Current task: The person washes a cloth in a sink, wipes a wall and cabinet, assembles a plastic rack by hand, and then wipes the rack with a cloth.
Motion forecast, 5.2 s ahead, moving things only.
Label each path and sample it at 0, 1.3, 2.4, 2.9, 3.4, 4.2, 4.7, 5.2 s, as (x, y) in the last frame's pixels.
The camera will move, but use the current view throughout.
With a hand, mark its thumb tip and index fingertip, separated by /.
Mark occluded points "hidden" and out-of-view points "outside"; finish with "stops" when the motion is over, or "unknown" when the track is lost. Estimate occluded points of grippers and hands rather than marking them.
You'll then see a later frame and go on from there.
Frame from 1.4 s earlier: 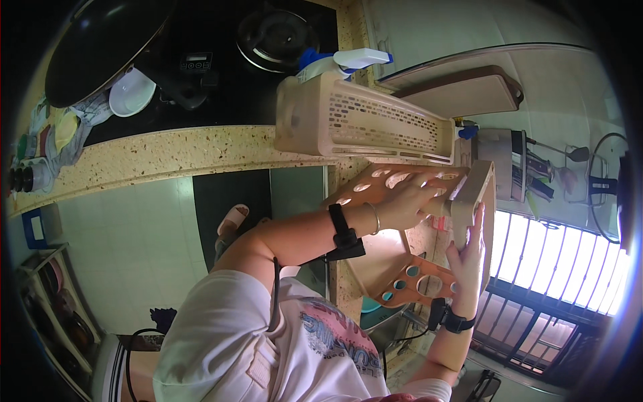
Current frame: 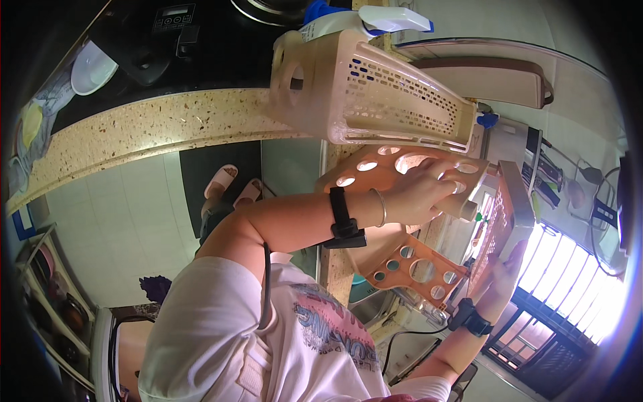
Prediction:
beige rack base tray with side panels: (380, 239) (378, 243) (456, 327) (409, 309) (411, 271) (405, 258) (396, 270) (389, 263)
beige perforated rectangular shelf tray: (504, 221) (483, 218) (478, 275) (466, 262) (467, 269) (464, 269) (454, 237) (453, 262)
left hand: (435, 204)/(458, 187) (432, 206)/(454, 190) (448, 331)/(478, 312) (429, 310)/(451, 297) (421, 312)/(442, 307) (420, 311)/(461, 296) (471, 284)/(489, 268) (462, 290)/(463, 270)
right hand: (491, 257)/(517, 223) (459, 252)/(491, 219) (438, 313)/(447, 303) (414, 294)/(424, 282) (417, 298)/(420, 285) (416, 298)/(424, 285) (446, 267)/(459, 256) (448, 267)/(458, 261)

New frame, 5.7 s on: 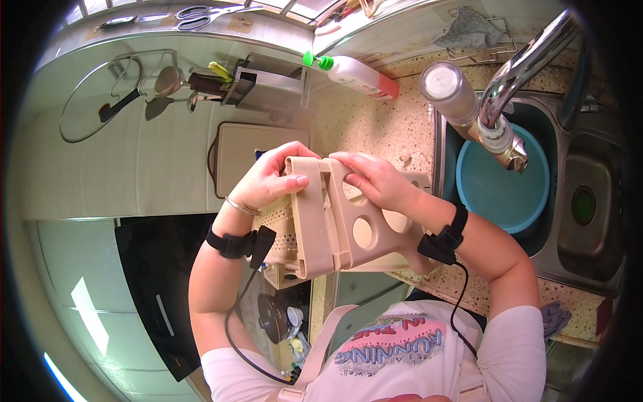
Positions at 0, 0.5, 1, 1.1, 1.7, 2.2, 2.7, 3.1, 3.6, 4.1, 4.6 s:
beige rack base tray with side panels: (390, 239) (386, 243) (404, 240) (410, 239) (381, 231) stops
beige perforated rectangular shelf tray: (299, 219) (306, 221) (295, 224) (299, 227) (310, 192) stops
beige curved rack tier with side panels: (281, 277) (281, 277) (281, 277) (281, 277) (281, 277) (289, 231) (291, 241) (274, 248) (229, 241) (149, 223) (165, 118)
left hand: (311, 177)/(316, 159) (325, 179)/(321, 157) (355, 301)/(321, 204) (364, 282)/(323, 203) (250, 265)/(229, 262) (275, 270)/(277, 273) (280, 282)/(286, 278) (269, 302)/(273, 291) (239, 320)/(240, 307) (200, 256)/(193, 252) (218, 215)/(225, 193)
right hand: (347, 177)/(335, 155) (347, 182)/(335, 158) (358, 179)/(347, 165) (361, 176)/(350, 164) (407, 255)/(414, 182) (428, 190)/(432, 156) (441, 186)/(446, 166) (401, 217)/(400, 214) (329, 264)/(320, 263) (222, 267)/(193, 263) (195, 156)/(166, 150)

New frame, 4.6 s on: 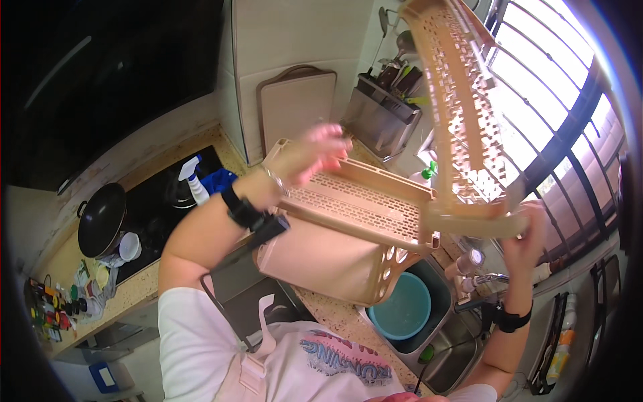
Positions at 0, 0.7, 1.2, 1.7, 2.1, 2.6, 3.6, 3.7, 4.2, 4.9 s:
beige rack base tray with side panels: (321, 259) (321, 259) (321, 259) (321, 259) (321, 259) (321, 259) (321, 259) (321, 259) (332, 230) (339, 242)
beige perforated rectangular shelf tray: (357, 201) (357, 201) (357, 201) (357, 201) (357, 201) (357, 201) (357, 201) (357, 201) (349, 208) (346, 216)
beige curved rack tier with side panels: (462, 111) (437, 86) (368, 118) (374, 117) (372, 126) (374, 119) (372, 116) (372, 115) (377, 125) (383, 139)
left hand: (348, 143)/(343, 131) (291, 110)/(298, 97) (258, 181)/(260, 138) (264, 176)/(262, 143) (268, 186)/(261, 172) (269, 185)/(264, 169) (242, 156)/(262, 165) (243, 157)/(263, 164) (248, 177)/(264, 161) (258, 185)/(258, 164)
right hand: (507, 218)/(515, 208) (499, 178)/(498, 164) (471, 177)/(459, 162) (477, 200)/(459, 191) (476, 239)/(465, 218) (484, 244)/(474, 225) (471, 206)/(467, 189) (471, 206)/(467, 189) (463, 226)/(463, 201) (455, 231)/(466, 201)

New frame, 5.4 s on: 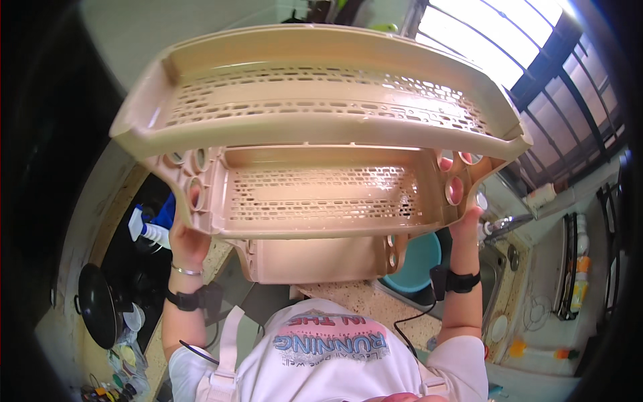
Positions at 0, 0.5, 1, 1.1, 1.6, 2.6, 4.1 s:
beige rack base tray with side panels: (320, 259) (299, 261) (305, 253) (305, 255) (302, 253) hidden (299, 194)
beige perforated rectangular shelf tray: (323, 191) (326, 182) (331, 188) (328, 186) (331, 198) hidden (274, 138)
beige curved rack tier with side panels: (321, 92) (319, 71) (306, 79) (313, 77) (331, 104) (391, 232) (272, 36)
left hand: (178, 206)/(193, 184) (220, 162)/(237, 165) (233, 179)/(242, 185) (231, 179)/(243, 184) (219, 199)/(223, 167) (231, 251)/(198, 230) (188, 186)/(194, 170)
right hand: (481, 207)/(460, 164) (459, 158)/(442, 149) (460, 168)/(445, 159) (455, 169)/(440, 160) (477, 176)/(465, 159) (415, 284)/(415, 275) (347, 203)/(343, 194)

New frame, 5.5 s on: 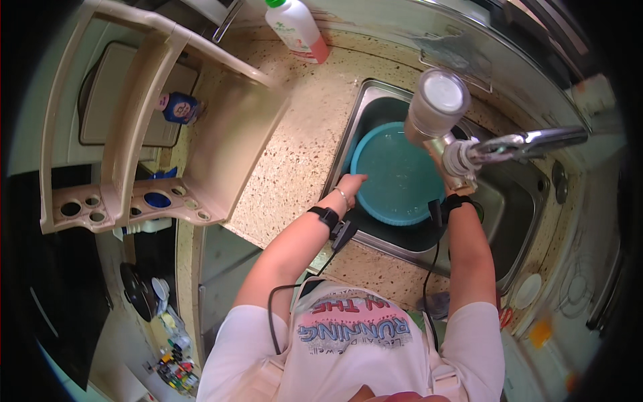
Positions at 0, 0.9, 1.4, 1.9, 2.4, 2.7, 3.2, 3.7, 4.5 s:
turquoise plastic basin: (400, 174) (386, 187) (324, 178) (305, 181) (311, 188) (315, 191) (316, 191) (324, 190) (323, 191)
left hand: (366, 172)/(359, 178) (326, 195)/(322, 182) (259, 181)/(260, 165) (246, 182)/(250, 166) (250, 188)/(252, 168) (251, 191)/(252, 169) (251, 189)/(253, 168) (259, 189)/(259, 164) (267, 204)/(273, 188)
right hand: (462, 149)/(456, 143) (445, 158)/(441, 152) (402, 169)/(404, 164) (422, 147)/(422, 141) (395, 161)/(396, 157) (383, 166)/(385, 163) (409, 167)/(409, 163) (393, 175)/(395, 174) (391, 167)/(390, 164)

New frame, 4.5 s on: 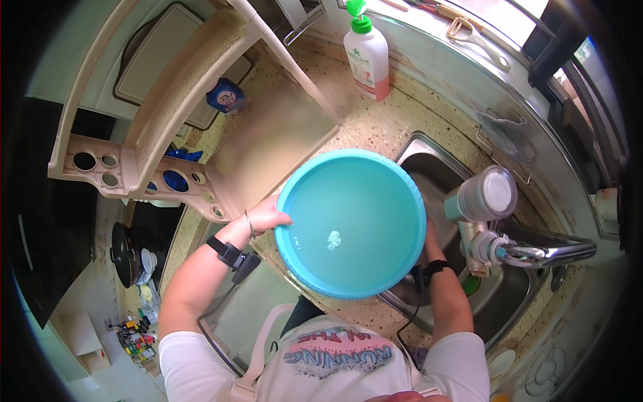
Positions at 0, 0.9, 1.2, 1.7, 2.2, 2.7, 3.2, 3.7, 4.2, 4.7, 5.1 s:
beige rack base tray with side panels: (266, 141) (266, 141) (266, 141) (266, 141) (262, 141) (251, 225) (208, 264) stops
beige perforated rectangular shelf tray: (186, 95) (186, 95) (186, 95) (186, 95) (164, 108) (194, 129) (157, 148) stops
beige curved rack tier with side panels: (88, 65) (88, 65) (88, 65) (88, 65) (110, 53) outside (192, 5) (192, 5) (161, 13) (104, 43) (104, 43)
turquoise plastic basin: (350, 224) (420, 234) (425, 230) (420, 235) stops
bunch of small beige plastic hooks: hidden hidden hidden hidden hidden (450, 248) (422, 235) hidden hidden (306, 321) (337, 336)
left hand: (292, 219)/(302, 206) (379, 243)/(383, 231) (388, 241)/(389, 234) (408, 228)/(403, 214) (183, 98)/(194, 93) (202, 119)/(204, 117) (165, 139)/(162, 141) unknown
right hand: (414, 217)/(414, 214) (470, 225)/(473, 219) (477, 216)/(482, 212) (453, 206)/(453, 201) (411, 211)/(410, 215) (447, 240)/(448, 237) (411, 232)/(417, 227) unknown

